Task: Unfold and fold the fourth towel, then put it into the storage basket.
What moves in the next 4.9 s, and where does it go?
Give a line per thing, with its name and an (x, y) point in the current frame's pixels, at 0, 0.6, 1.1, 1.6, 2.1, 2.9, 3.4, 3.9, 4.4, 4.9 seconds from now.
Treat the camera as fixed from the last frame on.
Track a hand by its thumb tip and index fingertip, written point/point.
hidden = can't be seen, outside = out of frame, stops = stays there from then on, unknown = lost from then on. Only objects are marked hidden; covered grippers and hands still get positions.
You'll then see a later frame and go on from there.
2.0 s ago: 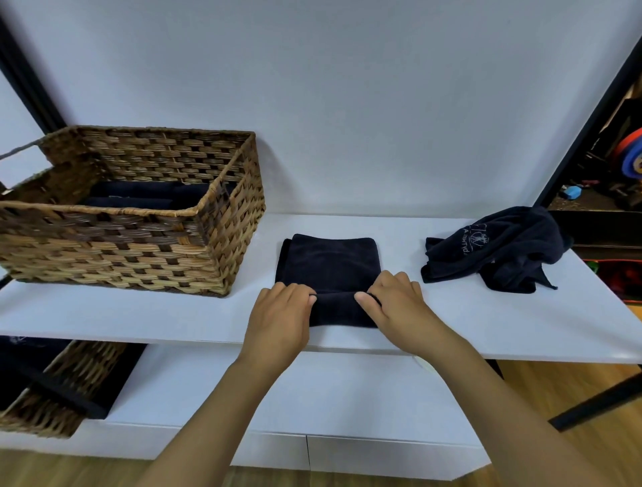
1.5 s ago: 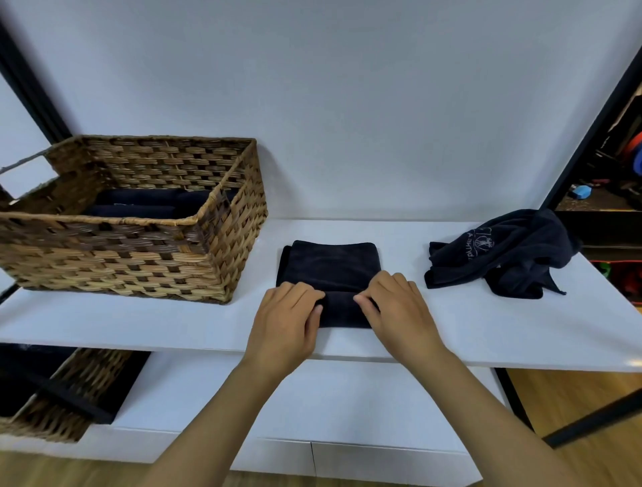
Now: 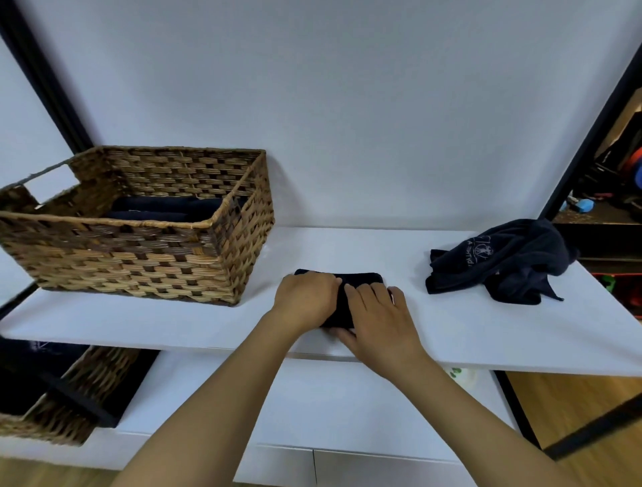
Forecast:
dark navy towel: (341, 297) (341, 294) (347, 282) (339, 280) (286, 192) (105, 134) (179, 195) (202, 221) stops
left hand: (331, 275)/(328, 290) (330, 269)/(319, 292) (344, 285)/(330, 278) (343, 293)/(322, 287) (306, 250)/(303, 184) (166, 174)/(164, 158) (198, 219)/(214, 209) (204, 240)/(216, 216) (191, 240)/(213, 199) (194, 240)/(217, 200)
right hand: (335, 325)/(354, 293) (348, 273)/(362, 289) (348, 254)/(363, 277) (346, 281)/(353, 297) (294, 197)/(286, 200) (170, 169)/(190, 146) (210, 204)/(223, 196) (223, 237)/(242, 225) (227, 243)/(246, 213) (240, 240)/(241, 198)

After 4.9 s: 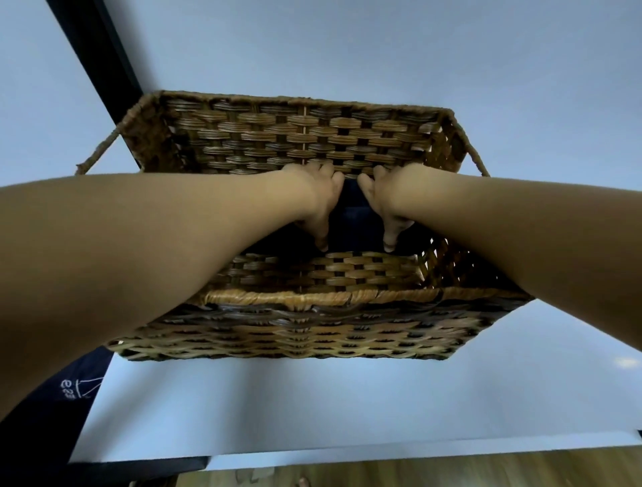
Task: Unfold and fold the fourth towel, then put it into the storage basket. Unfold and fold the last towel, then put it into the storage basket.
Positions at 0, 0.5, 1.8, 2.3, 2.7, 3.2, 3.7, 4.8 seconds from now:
dark navy towel: (354, 228) (356, 229) (381, 233) stops
dark navy towel with white logo: (635, 252) (635, 252) (635, 252) outside (586, 247) (563, 211) (545, 246) (517, 296)
left hand: (324, 249)/(333, 181) (329, 228)/(334, 181) outside outside (634, 196)/outside (635, 141)/(639, 143) (599, 279)/(563, 236) (573, 293)/(540, 267)
right hand: (393, 247)/(369, 179) (388, 238)/(368, 174) outside outside outside outside outside outside

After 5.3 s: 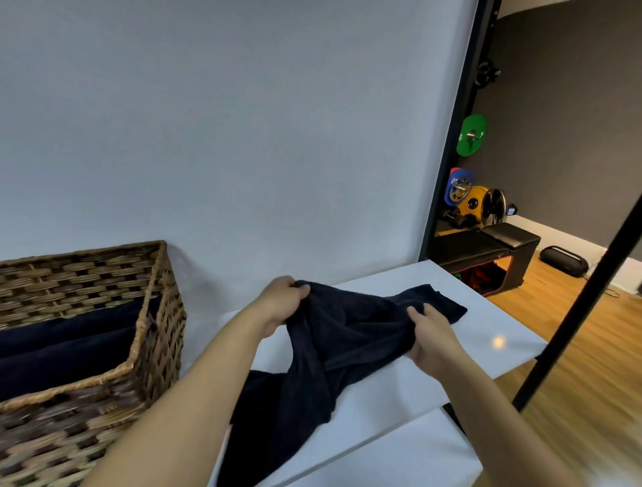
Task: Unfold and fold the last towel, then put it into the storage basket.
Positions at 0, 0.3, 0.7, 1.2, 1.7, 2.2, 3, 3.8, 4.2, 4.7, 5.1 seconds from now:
dark navy towel with white logo: (326, 346) (355, 275) (341, 347) (347, 389) outside outside outside outside outside (431, 374) (367, 374)
left hand: (306, 286)/(306, 294) (280, 223)/(271, 231) (271, 337)/(250, 355) (263, 403)/(257, 422) outside unknown
right hand: (410, 306)/(403, 302) (434, 233)/(432, 259) (403, 336)/(403, 341) (413, 374)/(412, 406) outside outside outside (357, 472)/(326, 462) (442, 343)/(419, 304) (478, 222)/(476, 231) (395, 298)/(402, 294)

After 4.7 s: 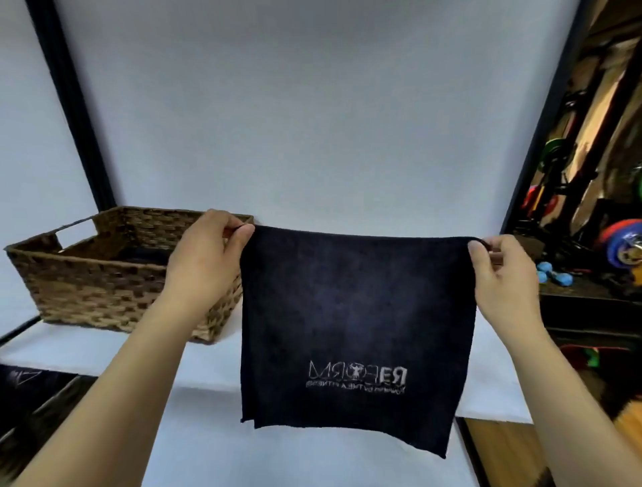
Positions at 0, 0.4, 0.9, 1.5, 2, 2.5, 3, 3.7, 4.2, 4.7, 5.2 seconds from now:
dark navy towel with white logo: (353, 333) (363, 363) (359, 358) (347, 346) (340, 339) (330, 341) (328, 341) (328, 342) (297, 309) (332, 254) (350, 226)
left hand: (251, 220)/(249, 232) (332, 283)/(328, 278) (420, 349)/(416, 322) (444, 384)/(431, 362) (409, 345)/(410, 342) (391, 326)/(386, 342) (372, 317)/(385, 316) (374, 313)/(373, 315) (274, 230)/(281, 224) (233, 164)/(243, 163) (236, 141)/(245, 140)
right hand: (472, 241)/(472, 250) (420, 313)/(432, 314) (431, 346)/(445, 344) (446, 362)/(450, 371) (418, 354)/(420, 330) (394, 346)/(403, 345) (395, 334)/(395, 331) (377, 309)/(394, 319) (401, 325)/(402, 327) (427, 203)/(440, 207) (454, 171)/(455, 175)

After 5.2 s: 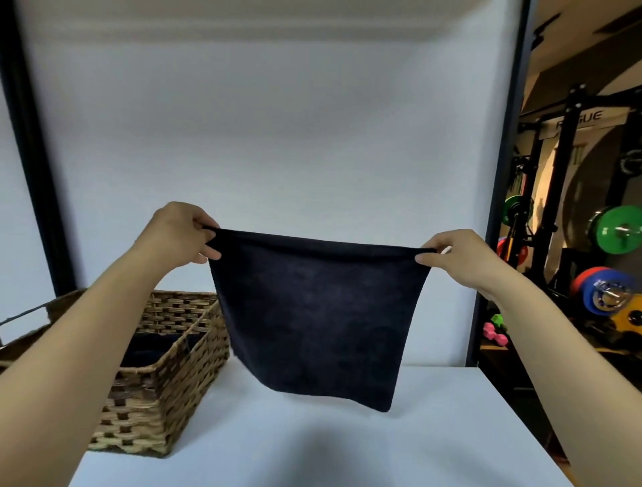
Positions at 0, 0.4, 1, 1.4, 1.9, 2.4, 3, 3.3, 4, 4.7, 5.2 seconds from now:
dark navy towel with white logo: (321, 314) (329, 359) (348, 398) (346, 428) (325, 434) (290, 419) (286, 409) (288, 414) (281, 419) (278, 422) (278, 426)
left hand: (204, 232)/(213, 230) (227, 262)/(229, 258) (242, 444)/(251, 436) (240, 480)/(252, 471) (256, 462)/(271, 452) (257, 457)/(261, 442) (258, 437)/(263, 431) (259, 423)/(262, 417) (246, 422)/(247, 416) (239, 420)/(237, 417) (238, 424)/(237, 423)
right hand: (420, 253)/(422, 256) (427, 257)/(427, 261) (460, 424)/(462, 443) (462, 483)/(469, 476) (383, 415)/(384, 403) (272, 450)/(265, 439) (280, 471)/(287, 463) (294, 484)/outside outside/(317, 479) (339, 465)/(330, 439) (334, 477)/(324, 465)

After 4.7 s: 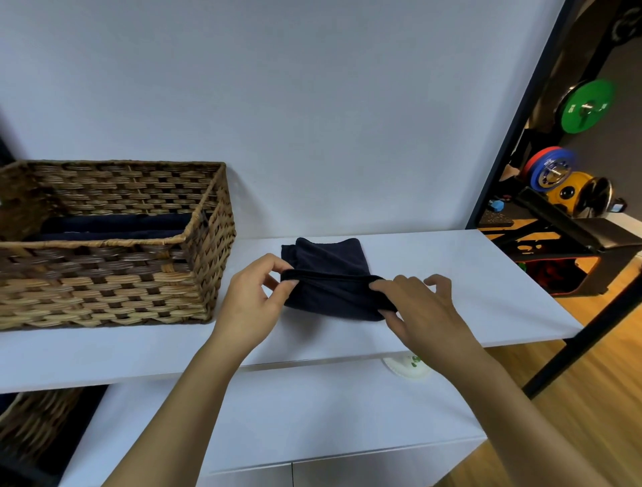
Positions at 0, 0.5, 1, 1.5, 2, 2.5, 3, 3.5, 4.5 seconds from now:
dark navy towel with white logo: (331, 279) (333, 282) (332, 286) (318, 219) (297, 186) (264, 217) (300, 229) (333, 196) (347, 291)
left hand: (292, 281)/(293, 277) (293, 284)/(295, 282) (295, 280)/(298, 277) (267, 122)/(271, 118) (228, 26)/(222, 23) (184, 62)/(176, 63) (215, 113)/(207, 114) (298, 243)/(303, 238) (353, 345)/(351, 335)
right hand: (390, 309)/(383, 289) (388, 317)/(379, 310) (369, 325)/(378, 327) (386, 150)/(399, 157) (379, 56)/(406, 72) (324, 82)/(347, 110) (321, 104)/(317, 104) (368, 199)/(367, 196) (390, 329)/(376, 317)

